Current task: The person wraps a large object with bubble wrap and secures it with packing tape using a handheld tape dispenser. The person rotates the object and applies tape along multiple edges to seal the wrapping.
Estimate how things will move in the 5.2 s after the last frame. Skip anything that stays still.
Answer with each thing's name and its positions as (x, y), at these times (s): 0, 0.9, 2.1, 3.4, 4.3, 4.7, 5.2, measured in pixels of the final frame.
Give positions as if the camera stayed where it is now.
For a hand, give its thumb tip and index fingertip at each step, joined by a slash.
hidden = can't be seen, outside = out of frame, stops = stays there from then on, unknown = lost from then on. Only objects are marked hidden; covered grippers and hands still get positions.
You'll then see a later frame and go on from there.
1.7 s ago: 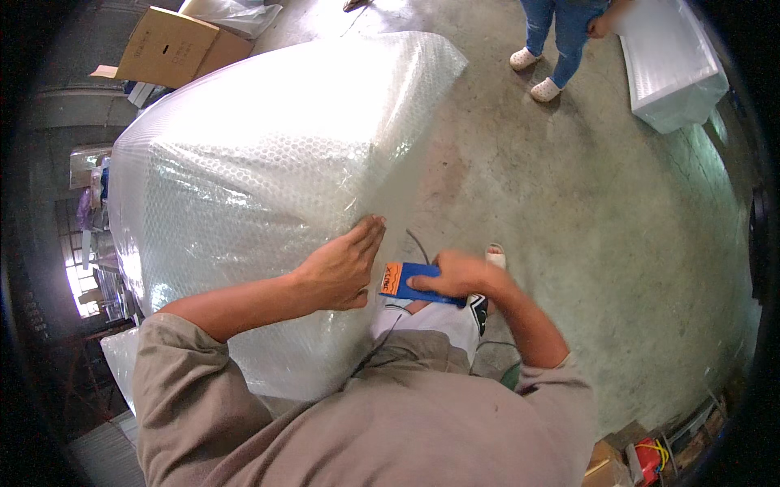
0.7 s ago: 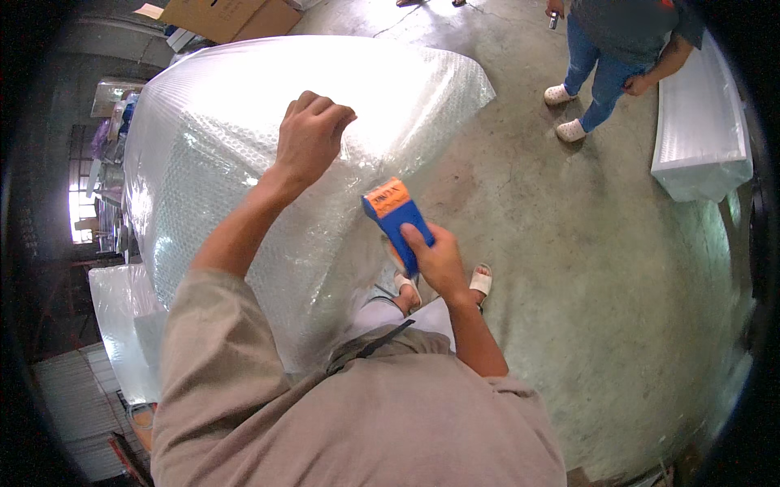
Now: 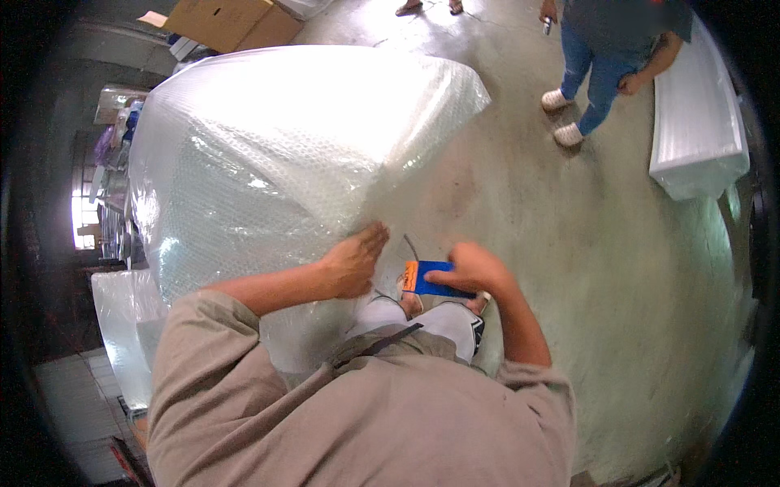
blue and orange tape dispenser: (434, 279) (375, 281) (436, 192) (422, 212) (505, 230) (528, 225) (472, 168)
left hand: (372, 281)/(364, 256) (356, 198)/(374, 167) (367, 100)/(370, 112) (383, 235)/(401, 193) (384, 224)/(405, 194) (449, 220)/(441, 196) (436, 122)/(435, 126)
right hand: (433, 276)/(455, 264) (379, 284)/(383, 302) (449, 202)/(450, 207) (423, 212)/(431, 208) (517, 226)/(512, 234) (544, 222)/(527, 224) (487, 177)/(487, 181)

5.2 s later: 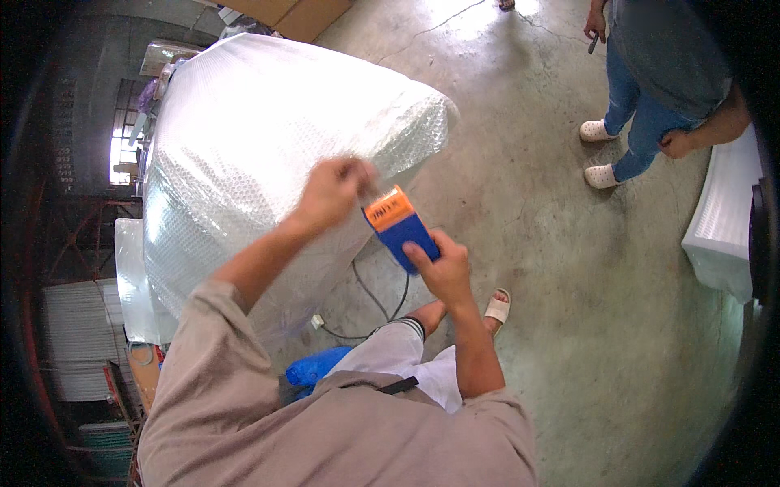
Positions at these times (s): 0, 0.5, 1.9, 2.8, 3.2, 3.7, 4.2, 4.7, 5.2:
blue and orange tape dispenser: (400, 228) (401, 216) (434, 177) (468, 248) (490, 269) (233, 265) (201, 221) (228, 182) (269, 146)
left hand: (362, 171)/(366, 172) (368, 179)/(387, 151) (373, 89)/(374, 91) (415, 203)/(426, 182) (407, 228)/(416, 219) (209, 275)/(225, 265) (189, 239)/(199, 236) (192, 267)/(196, 268) (241, 207)/(213, 203)
right hand: (408, 245)/(421, 242) (405, 216)/(411, 230) (437, 186)/(449, 191) (470, 238)/(481, 253) (492, 274)/(497, 274) (237, 281)/(237, 241) (198, 224)/(208, 191) (221, 180)/(238, 157) (263, 141)/(279, 126)

